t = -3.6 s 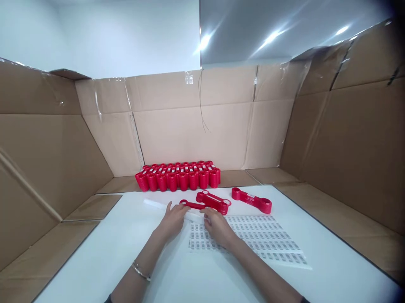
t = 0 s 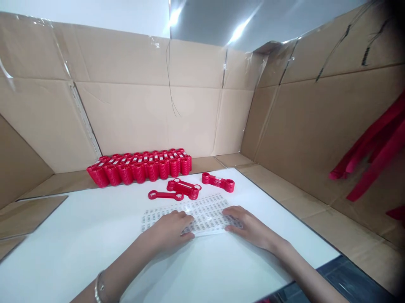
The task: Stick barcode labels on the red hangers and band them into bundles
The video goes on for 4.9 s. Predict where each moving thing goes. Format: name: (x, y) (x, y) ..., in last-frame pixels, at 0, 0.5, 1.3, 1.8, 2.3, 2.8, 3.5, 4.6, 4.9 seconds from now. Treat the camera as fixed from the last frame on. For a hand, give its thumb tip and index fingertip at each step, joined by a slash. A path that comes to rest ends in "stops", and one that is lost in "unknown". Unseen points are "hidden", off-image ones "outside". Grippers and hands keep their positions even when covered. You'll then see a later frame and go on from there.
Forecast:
barcode label sheet: (193, 215) (169, 233) (150, 233) (143, 232) (142, 234) (139, 235) (140, 230) (155, 249) (155, 249)
barcode label sheet: hidden (186, 248) (153, 216) stops
left hand: (192, 232)/(192, 227) (187, 286)/(200, 241) (176, 252)/(182, 242) (165, 225)/(166, 233) (160, 238)/(178, 230) (165, 231)/(166, 239) (163, 225)/(166, 227) (173, 237)/(177, 221) (172, 233)/(176, 219)
right hand: (226, 227)/(221, 214) (207, 208)/(200, 208) (212, 202)/(201, 203) (209, 208)/(199, 204) (201, 198)/(202, 206) (203, 196)/(197, 198) (200, 214)/(194, 192) (198, 216)/(197, 212) (198, 217)/(197, 214)

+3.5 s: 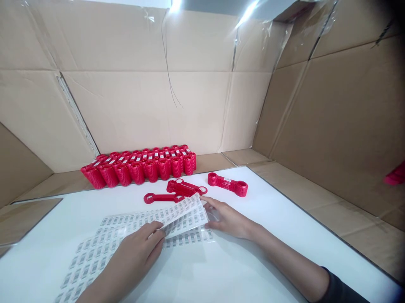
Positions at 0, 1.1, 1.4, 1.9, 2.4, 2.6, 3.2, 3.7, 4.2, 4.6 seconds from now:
barcode label sheet: (136, 240) (152, 262) (152, 263) (151, 270) (153, 267) (152, 268) (155, 268) (155, 267) (160, 259) (142, 250)
left hand: (159, 239)/(164, 240) (171, 255)/(177, 233) (171, 250)/(176, 231) (195, 222)/(194, 223) (193, 220)/(193, 222) (192, 220)/(193, 216) (194, 221)/(194, 216) (195, 218)/(195, 212) (187, 221)/(183, 223) (176, 250)/(180, 251)
right hand: (205, 226)/(197, 197) (202, 229)/(200, 222) (202, 230)/(201, 225) (197, 223)/(197, 223) (195, 222)/(201, 222) (196, 221)/(203, 224) (199, 219)/(198, 222) (198, 221)/(194, 216) (204, 211)/(204, 216) (208, 232)/(201, 235)

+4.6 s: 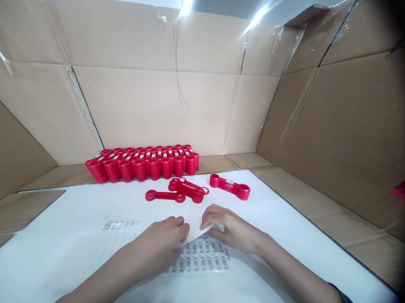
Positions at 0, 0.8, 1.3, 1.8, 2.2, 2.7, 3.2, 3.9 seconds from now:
barcode label sheet: (142, 246) (144, 240) (143, 243) (147, 237) (151, 236) (157, 230) (165, 225) (173, 222)
barcode label sheet: (180, 259) (180, 259) (180, 259) (180, 259) (180, 259) (196, 252) (196, 250) (202, 249)
left hand: (176, 249)/(180, 249) (181, 244)/(178, 253) (189, 244)/(186, 252) (193, 238)/(184, 249) (195, 240)/(187, 249) (181, 244)/(179, 250) (183, 243)/(178, 249) (185, 237)/(182, 243)
right hand: (209, 233)/(202, 235) (206, 236)/(208, 241) (209, 238)/(210, 243) (210, 235)/(214, 239) (209, 232)/(213, 236) (211, 233)/(211, 236) (204, 237)/(209, 243) (206, 232)/(208, 238)

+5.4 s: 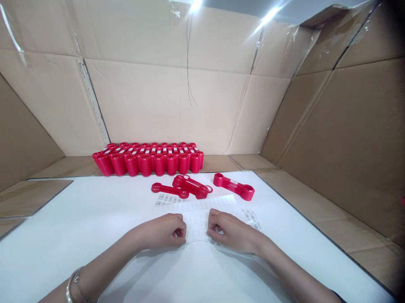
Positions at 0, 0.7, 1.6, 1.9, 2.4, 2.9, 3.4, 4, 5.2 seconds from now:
barcode label sheet: (196, 219) (197, 218) (206, 218) (204, 218) (206, 218) (200, 220) stops
left hand: (179, 239)/(176, 244) (176, 238)/(173, 243) (167, 242)/(167, 246) (165, 241)/(165, 244) (159, 245)/(159, 248) (149, 245)/(149, 246) (150, 246)/(148, 247) (150, 252)/(149, 253) (151, 254)/(150, 247)
right hand: (211, 232)/(215, 237) (208, 231)/(213, 236) (188, 239)/(190, 244) (188, 237)/(190, 241) (184, 241)/(188, 245) (186, 240)/(187, 245) (185, 238)/(188, 243) (178, 240)/(184, 246) (172, 242)/(175, 246)

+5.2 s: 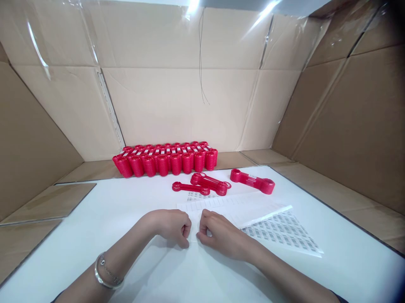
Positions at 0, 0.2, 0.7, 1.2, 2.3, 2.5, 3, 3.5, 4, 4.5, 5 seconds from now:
barcode label sheet: (231, 214) (231, 214) (229, 217) (226, 217) (184, 245) (198, 225) stops
single red hanger: (190, 188) (190, 188) (190, 188) (190, 188) (190, 188) (190, 188) (190, 190) (195, 192) (199, 195) (196, 195) (193, 195)
left hand: (185, 247)/(182, 241) (187, 243)/(182, 241) (188, 239)/(180, 239) (201, 244)/(197, 233) (146, 219)/(158, 212) (167, 202)/(171, 194) (182, 189)/(183, 192) (189, 193)/(188, 195) (192, 197)/(194, 198) (184, 196)/(187, 195) (178, 196)/(181, 189)
right hand: (203, 235)/(208, 239) (203, 231)/(209, 237) (216, 235)/(217, 239) (213, 231)/(214, 237) (241, 185)/(234, 184) (219, 174)/(215, 175) (212, 180)/(213, 180) (212, 179)/(213, 178) (206, 179)/(208, 176) (204, 187)/(207, 187) (204, 189)/(203, 185)

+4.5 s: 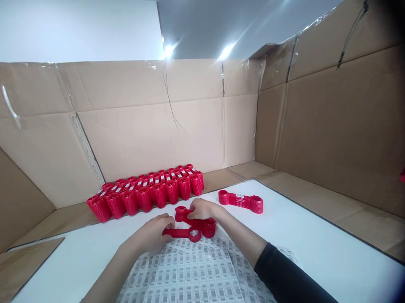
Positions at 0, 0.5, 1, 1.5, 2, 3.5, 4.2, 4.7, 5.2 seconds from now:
barcode label sheet: (180, 279) (180, 279) (180, 279) (180, 279) (180, 279) (180, 279) outside outside outside
stack of red hangers: (196, 221) (194, 216) (193, 223) (183, 222) (181, 233) (185, 232) (225, 224) (186, 232) (189, 230)
left hand: (169, 236)/(173, 234) (163, 237)/(167, 227) (164, 237)/(167, 230) unknown
right hand: (191, 219)/(195, 218) (192, 223)/(191, 217) (193, 233)/(192, 223) (186, 223)/(184, 221) unknown

